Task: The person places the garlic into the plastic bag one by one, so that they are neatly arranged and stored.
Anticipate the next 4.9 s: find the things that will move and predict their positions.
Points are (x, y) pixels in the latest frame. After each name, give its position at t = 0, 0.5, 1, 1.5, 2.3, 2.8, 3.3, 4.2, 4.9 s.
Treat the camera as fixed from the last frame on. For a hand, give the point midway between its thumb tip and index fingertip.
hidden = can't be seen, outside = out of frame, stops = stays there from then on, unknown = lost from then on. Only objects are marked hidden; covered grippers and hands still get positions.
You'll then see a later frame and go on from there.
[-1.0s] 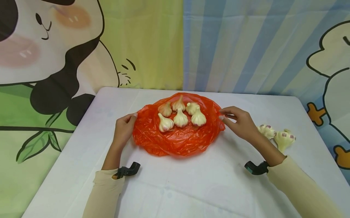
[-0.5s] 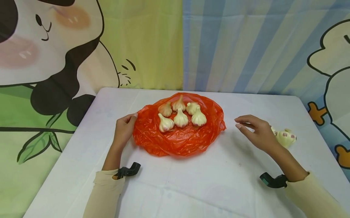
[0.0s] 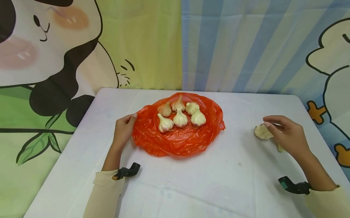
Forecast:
white garlic bulb: (281, 146) (281, 146) (285, 138) (285, 135) (282, 139) (281, 139) (284, 137) (271, 125) (239, 125)
right hand: (264, 122) (284, 123) (287, 133) (286, 133) (280, 137) (284, 135) (290, 131) (277, 119) (241, 118)

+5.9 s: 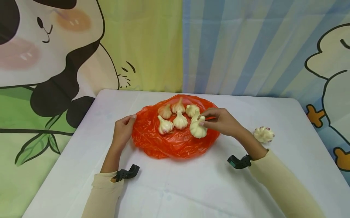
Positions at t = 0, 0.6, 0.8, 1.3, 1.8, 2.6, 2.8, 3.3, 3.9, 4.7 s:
white garlic bulb: (199, 128) (188, 129) (184, 131) (176, 137) stops
right hand: (199, 122) (187, 124) (182, 125) (172, 132) (173, 131) (191, 122) (195, 121) (212, 120) (242, 121) (277, 123)

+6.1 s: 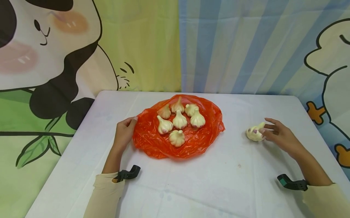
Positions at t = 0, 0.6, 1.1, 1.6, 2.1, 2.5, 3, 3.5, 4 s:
white garlic bulb: (255, 133) (253, 136) (253, 134) (246, 127) (236, 123) (224, 122) (213, 123) (202, 126) hidden
right hand: (262, 124) (256, 132) (256, 129) (250, 122) (239, 119) (228, 118) (216, 119) (205, 122) unknown

